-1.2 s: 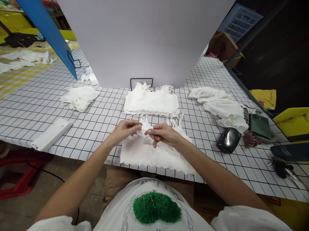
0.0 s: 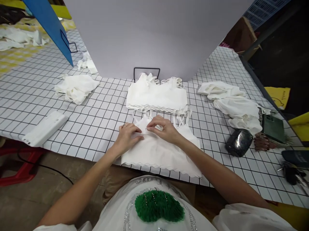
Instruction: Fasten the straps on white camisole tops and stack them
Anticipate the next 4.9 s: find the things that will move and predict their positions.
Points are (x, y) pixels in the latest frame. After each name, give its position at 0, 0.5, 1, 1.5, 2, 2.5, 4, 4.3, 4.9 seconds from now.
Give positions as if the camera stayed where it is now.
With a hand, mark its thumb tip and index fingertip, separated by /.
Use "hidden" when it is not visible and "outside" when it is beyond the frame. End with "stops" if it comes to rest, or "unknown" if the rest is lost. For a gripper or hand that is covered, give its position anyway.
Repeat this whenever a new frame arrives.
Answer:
white camisole top with scalloped hem: (160, 148) (159, 149) (159, 150) (158, 149) (159, 149) (161, 147) (157, 147) (157, 147) (169, 153)
left hand: (143, 137)/(142, 135) (144, 136)/(141, 138) (143, 136)/(140, 139) (143, 136)/(140, 138) (144, 135)/(142, 137) (143, 133)/(143, 136) (146, 141)/(160, 133) (163, 126)/(167, 121) (191, 135)/(194, 141)
right hand: (147, 128)/(147, 130) (141, 132)/(142, 134) (140, 132)/(141, 135) (141, 132)/(142, 134) (147, 129)/(149, 130) (152, 125)/(154, 128) (190, 105)/(184, 103) (189, 99)/(186, 100) (219, 99)/(219, 101)

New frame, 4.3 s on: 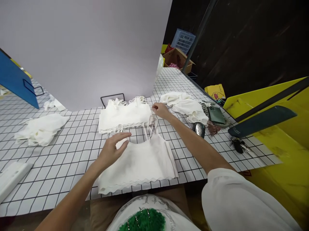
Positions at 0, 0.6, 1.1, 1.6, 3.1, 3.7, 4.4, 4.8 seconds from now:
left hand: (129, 141)/(133, 136) (155, 141)/(159, 146) (165, 143)/(164, 144) (160, 137)/(163, 140) (146, 154)/(145, 150) (143, 154)/(143, 155) stops
right hand: (152, 111)/(151, 112) (159, 110)/(161, 111) (169, 144)/(168, 146) (168, 164)/(169, 170) (154, 144)/(155, 146) (145, 147)/(145, 150) (144, 149)/(144, 152) (144, 149)/(145, 152)

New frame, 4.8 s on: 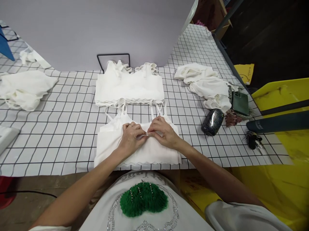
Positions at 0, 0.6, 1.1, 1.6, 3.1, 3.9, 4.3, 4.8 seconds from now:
white camisole top with scalloped hem: hidden hidden hidden hidden hidden (246, 60) (287, 67) hidden
left hand: (148, 135)/(146, 138) (151, 137)/(149, 140) (149, 133)/(147, 136) (119, 157)/(121, 139) (122, 153)/(124, 136) (103, 125)/(105, 110) (272, 72)/outside unknown
right hand: (149, 131)/(149, 135) (156, 130)/(160, 131) (163, 106)/(170, 106) (165, 148)/(162, 130) (162, 158)/(166, 137) (296, 21)/(275, 29) unknown

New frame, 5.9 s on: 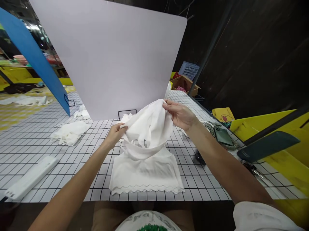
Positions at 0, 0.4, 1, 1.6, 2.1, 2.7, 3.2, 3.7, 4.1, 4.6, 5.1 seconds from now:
white camisole top with scalloped hem: (148, 128) (140, 126) (140, 129) (137, 129) (144, 117) (152, 113) (147, 96) (146, 146) (146, 165) (146, 170) (146, 170)
left hand: (130, 126)/(128, 129) (125, 118)/(126, 110) (130, 112)/(128, 113) (135, 105)/(133, 107) (130, 108)/(130, 109) (113, 118)/(115, 117) (120, 92)/(116, 86) (119, 146)/(119, 146) (114, 175)/(120, 177) (133, 181)/(138, 168) (126, 179)/(128, 177)
right hand: (161, 105)/(160, 105) (158, 110)/(157, 111) (137, 114)/(144, 116) (143, 111)/(139, 109) (153, 90)/(153, 93) (191, 72)/(194, 79) unknown

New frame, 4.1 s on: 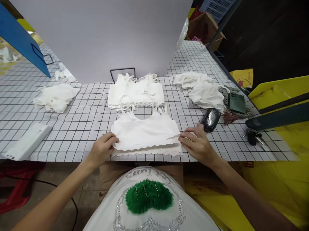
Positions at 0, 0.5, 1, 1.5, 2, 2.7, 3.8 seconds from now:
white camisole top with scalloped hem: (146, 133) (146, 137) (146, 137) (144, 136) (145, 137) (142, 139) (140, 138)
left hand: (112, 142)/(119, 144) (132, 147)/(137, 136) (125, 145)/(126, 144) (117, 110)/(118, 111) (112, 95)/(116, 99) (122, 94)/(124, 99) (123, 108)/(124, 113)
right hand: (182, 140)/(178, 143) (170, 152)/(165, 138) (177, 149)/(171, 145) (140, 103)/(136, 104) (121, 91)/(116, 92) (124, 95)/(122, 94) (124, 109)/(116, 109)

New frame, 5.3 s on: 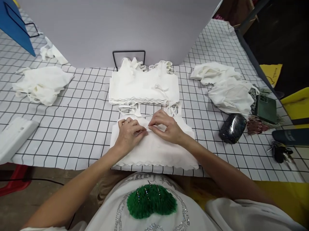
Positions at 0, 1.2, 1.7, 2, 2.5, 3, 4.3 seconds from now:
left hand: (146, 131)/(145, 132) (147, 131)/(145, 133) (147, 131)/(145, 133) (147, 131)/(145, 133) (146, 131)/(145, 133) (146, 131)/(145, 133) (142, 132)/(139, 134)
right hand: (149, 126)/(150, 129) (149, 128)/(148, 132) (150, 127)/(149, 131) (149, 127)/(148, 132) (149, 128)/(148, 132) (149, 128)/(148, 132) (149, 115)/(153, 115)

